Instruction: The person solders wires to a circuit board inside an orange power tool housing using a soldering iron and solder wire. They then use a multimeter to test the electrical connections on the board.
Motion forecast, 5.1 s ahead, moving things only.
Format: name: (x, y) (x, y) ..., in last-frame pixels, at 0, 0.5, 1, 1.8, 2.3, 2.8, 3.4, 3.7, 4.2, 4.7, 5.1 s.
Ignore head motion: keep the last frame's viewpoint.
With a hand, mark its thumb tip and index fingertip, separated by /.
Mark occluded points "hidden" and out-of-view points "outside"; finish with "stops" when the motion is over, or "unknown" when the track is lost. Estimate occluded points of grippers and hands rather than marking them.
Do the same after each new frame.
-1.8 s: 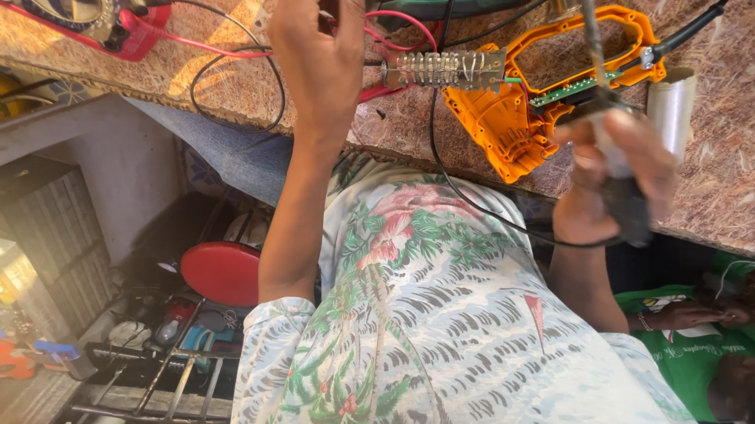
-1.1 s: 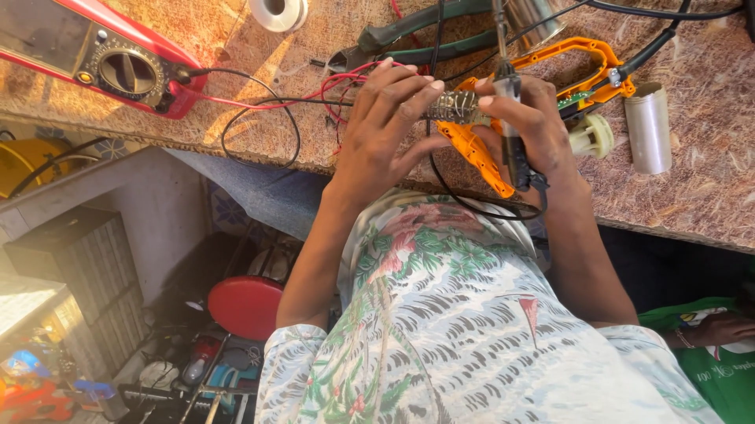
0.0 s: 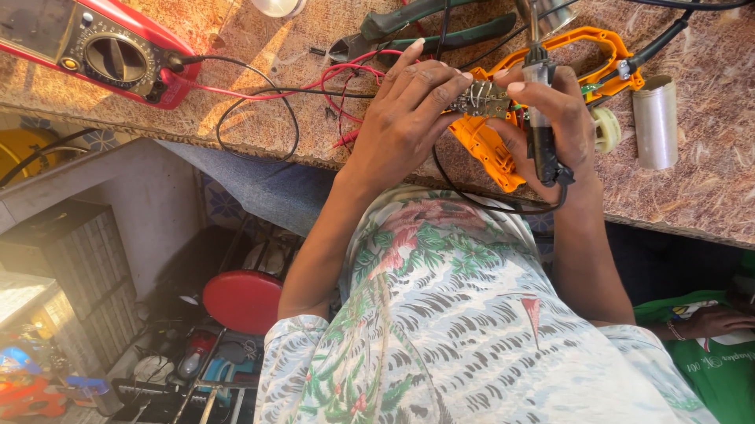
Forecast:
black-handled soldering iron: (538, 97) (530, 101) (528, 99) (599, 113) (574, 148) (496, 50) (579, 112) (579, 111) (598, 115) (636, 136) (595, 191)
white spool of solder wire: (278, 4) (278, 4) (278, 4) (278, 4) (278, 4) (278, 4) (278, 4) (278, 4) outside (346, 92) (419, 154)
coiled heating element with wires: (474, 97) (470, 98) (468, 97) (452, 86) (449, 88) (439, 94) (473, 87) stops
left hand: (463, 107)/(469, 76) (452, 108)/(465, 71) (443, 108)/(466, 75) (342, 111)/(345, 91) (330, 106)/(330, 85) (338, 107)/(341, 85) (416, 25)/(403, 13) (410, 20)/(405, 22) outside (389, 89)/(343, 58) (456, 145)/(438, 135)
right hand: (489, 120)/(516, 93) (487, 122)/(507, 95) (488, 119)/(506, 92) (546, 140)/(582, 103) (531, 196)/(565, 141) (468, 80)/(473, 52) (541, 129)/(551, 109) (543, 126)/(554, 107) (564, 133)/(575, 113) (621, 159)/(630, 130) (583, 212)/(585, 190)

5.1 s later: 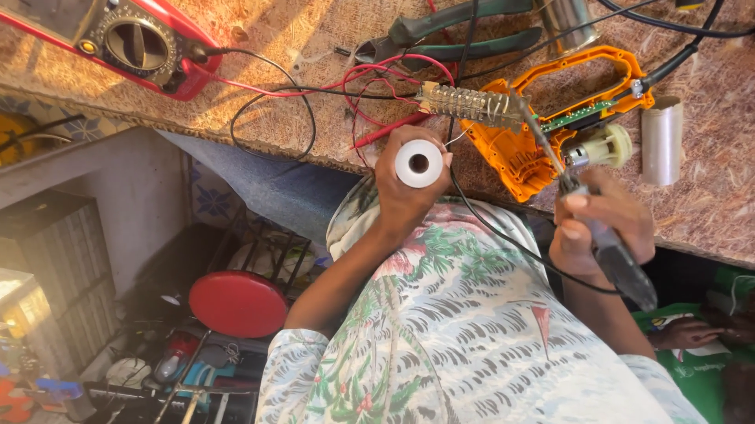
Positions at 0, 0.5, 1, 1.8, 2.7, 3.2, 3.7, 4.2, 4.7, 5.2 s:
black-handled soldering iron: (584, 206) (575, 229) (542, 240) (511, 233) (497, 223) (496, 220) (496, 219) (491, 218) stops
white spool of solder wire: (419, 164) (429, 179) (428, 178) (428, 178) (433, 179) stops
coiled heating element with wires: (472, 104) (472, 104) (472, 104) (461, 103) (460, 101) stops
left hand: (452, 156)/(436, 146) (465, 158)/(449, 151) (461, 149)/(451, 150) (457, 154)/(454, 153) (457, 163)/(460, 150) (457, 160)/(462, 149) (459, 160)/(463, 151) (460, 158)/(462, 149) stops
right hand: (572, 225)/(574, 205) (570, 241)/(570, 222) (530, 248)/(529, 229) (500, 240)/(497, 221) (485, 225)/(478, 213) (484, 226)/(478, 211) (482, 220)/(477, 208) (479, 216)/(473, 206) stops

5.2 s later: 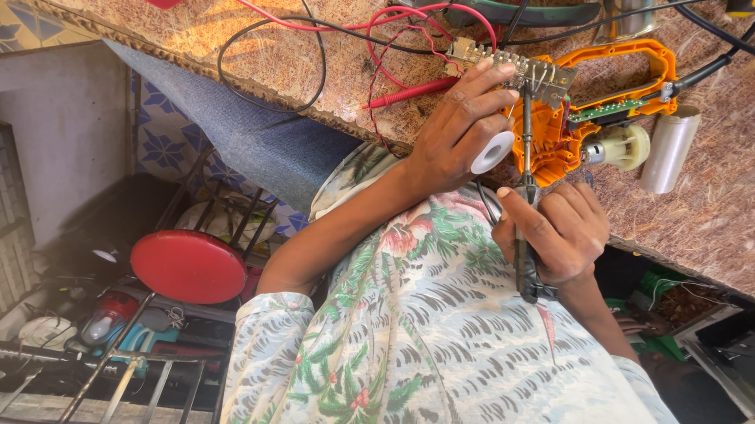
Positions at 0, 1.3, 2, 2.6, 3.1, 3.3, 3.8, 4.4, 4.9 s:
white spool of solder wire: (492, 152) (493, 148) (493, 147) (476, 148) stops

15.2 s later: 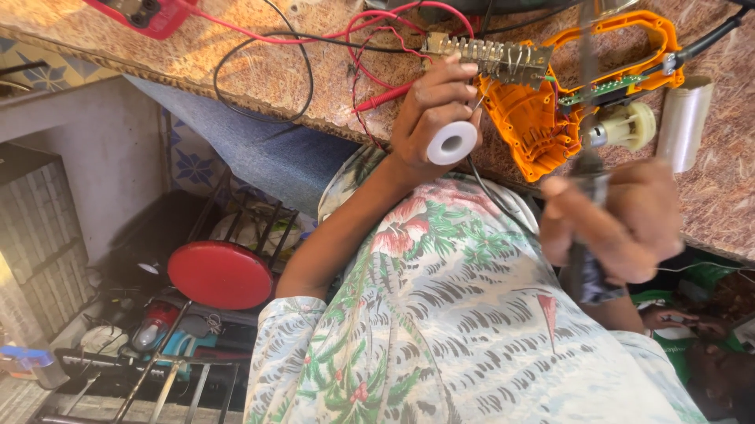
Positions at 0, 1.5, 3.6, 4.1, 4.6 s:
black-handled soldering iron: (587, 188) (629, 79) hidden hidden hidden
white spool of solder wire: (452, 143) outside stops
coiled heating element with wires: (490, 57) (526, 71) (528, 56) stops
left hand: (482, 113)/(470, 110) (455, 24)/outside unknown
right hand: (574, 191)/(557, 199) (557, 108)/(615, 58) (375, 130)/(360, 119) (381, 140)/(362, 139) (379, 148)/(359, 147)

